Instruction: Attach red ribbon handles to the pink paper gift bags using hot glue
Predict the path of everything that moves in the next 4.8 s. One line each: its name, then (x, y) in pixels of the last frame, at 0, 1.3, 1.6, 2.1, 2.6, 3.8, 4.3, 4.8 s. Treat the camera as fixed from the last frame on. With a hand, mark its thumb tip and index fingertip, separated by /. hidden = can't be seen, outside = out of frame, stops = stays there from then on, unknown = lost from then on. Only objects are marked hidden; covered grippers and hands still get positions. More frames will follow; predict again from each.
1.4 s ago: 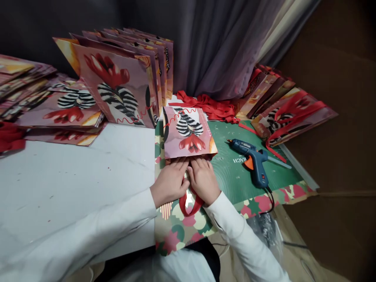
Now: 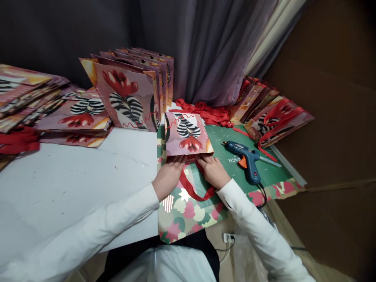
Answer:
left hand: (175, 170)/(185, 158) (187, 174)/(193, 168) (243, 179)/(236, 177) (245, 170)/(241, 172) (236, 159)/(235, 161) (245, 167)/(237, 180) (253, 149)/(252, 156) (247, 179)/(257, 169)
right hand: (205, 168)/(195, 156) (239, 170)/(235, 165) (230, 179)/(221, 169) (247, 192)/(234, 186) (348, 191)/(339, 178) (279, 174)/(262, 165) (336, 206)/(348, 177) (285, 150)/(286, 143)

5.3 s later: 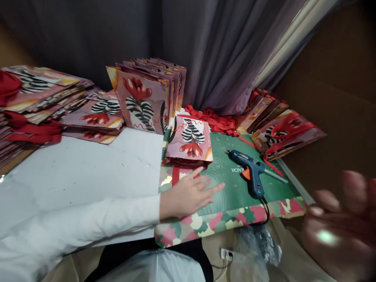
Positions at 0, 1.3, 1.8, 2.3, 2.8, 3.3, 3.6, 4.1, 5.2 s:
pink paper gift bag with red ribbon handle: (190, 141) (190, 140) (193, 135) (191, 137) (194, 136) (194, 136) (192, 135) (200, 136) (198, 135)
left hand: (212, 201)/(222, 185) (170, 167)/(173, 167) (179, 157)/(186, 155) unknown
right hand: (368, 206)/(367, 174) (202, 170)/(194, 162) (207, 158)/(200, 151) (202, 159)/(197, 154) (208, 159)/(203, 152) (208, 158)/(203, 152) (207, 160)/(201, 152) (209, 160)/(203, 153) (211, 161)/(205, 153)

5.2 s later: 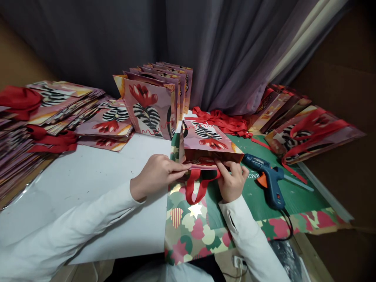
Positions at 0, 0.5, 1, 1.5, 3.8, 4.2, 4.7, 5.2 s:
left hand: (186, 170)/(191, 167) (165, 130)/(161, 150) (182, 177)/(195, 168) (187, 166)/(193, 161) unknown
right hand: (222, 168)/(216, 159) (224, 168)/(217, 159) (223, 167)/(217, 159) (221, 169)/(214, 162) (209, 172)/(205, 168) (209, 173)/(205, 167) (211, 172)/(206, 165) (212, 175)/(205, 165)

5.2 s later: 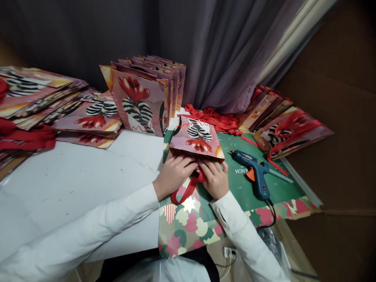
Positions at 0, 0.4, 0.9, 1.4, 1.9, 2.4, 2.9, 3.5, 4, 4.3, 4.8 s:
left hand: (194, 170)/(198, 164) (196, 168)/(198, 163) (195, 166)/(196, 162) (195, 166)/(197, 161) (194, 170)/(196, 166) (196, 174)/(200, 168) (181, 167)/(187, 165) (177, 178)/(189, 175) (175, 176)/(185, 180) (193, 182)/(191, 166) (198, 173)/(199, 167)
right hand: (205, 170)/(198, 161) (204, 173)/(202, 167) (222, 171)/(219, 172) (236, 170)/(239, 159) (209, 170)/(204, 166) (210, 172)/(204, 165) (208, 168)/(203, 164) (210, 168)/(204, 162) (204, 169)/(200, 163) (206, 169)/(202, 162) (202, 170)/(199, 163)

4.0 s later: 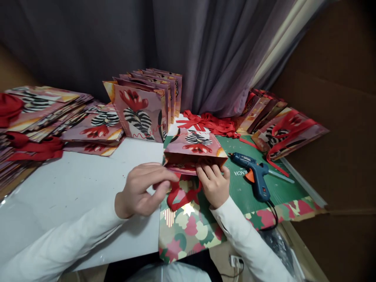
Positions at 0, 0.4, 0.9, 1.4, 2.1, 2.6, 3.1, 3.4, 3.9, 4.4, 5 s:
pink paper gift bag with red ribbon handle: (196, 147) (199, 147) (195, 147) (194, 146) (202, 148) (198, 151) (193, 154) (193, 153) (194, 155) (192, 155) (186, 155)
left hand: (171, 179)/(181, 182) (192, 186)/(189, 170) (195, 176)/(197, 170) (197, 162)/(200, 163) (181, 174)/(192, 167) (182, 172)/(184, 174) (171, 173)/(171, 177) (168, 176)/(173, 176) (177, 175)/(173, 179) (178, 177)/(178, 179) (167, 185)/(173, 184)
right hand: (202, 171)/(198, 167) (203, 171)/(200, 165) (200, 173)/(197, 167) (201, 174)/(196, 167) (209, 172)/(204, 166) (202, 175)/(198, 171) (211, 177)/(207, 175) (214, 179)/(207, 175) (211, 178)/(204, 169) (207, 176)/(205, 176) (215, 180)/(206, 174)

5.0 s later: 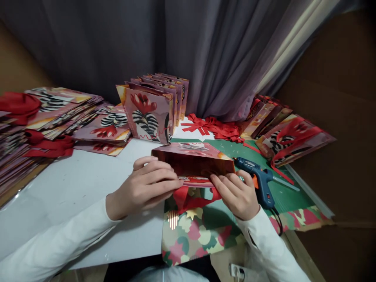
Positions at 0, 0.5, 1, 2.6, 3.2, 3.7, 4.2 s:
pink paper gift bag with red ribbon handle: (193, 158) (196, 161) (197, 162) (192, 156) (199, 150) (187, 153) (198, 139)
left hand: (175, 187)/(180, 186) (174, 185)/(172, 191) (172, 188)/(173, 186) (177, 171)/(175, 173) (193, 135)/(189, 147) (187, 97)/(195, 118) unknown
right hand: (220, 184)/(211, 177) (221, 187)/(211, 177) (221, 188)/(209, 178) (205, 188)/(203, 167) (224, 110)/(223, 110) (208, 134)/(208, 122) (212, 149)/(210, 153)

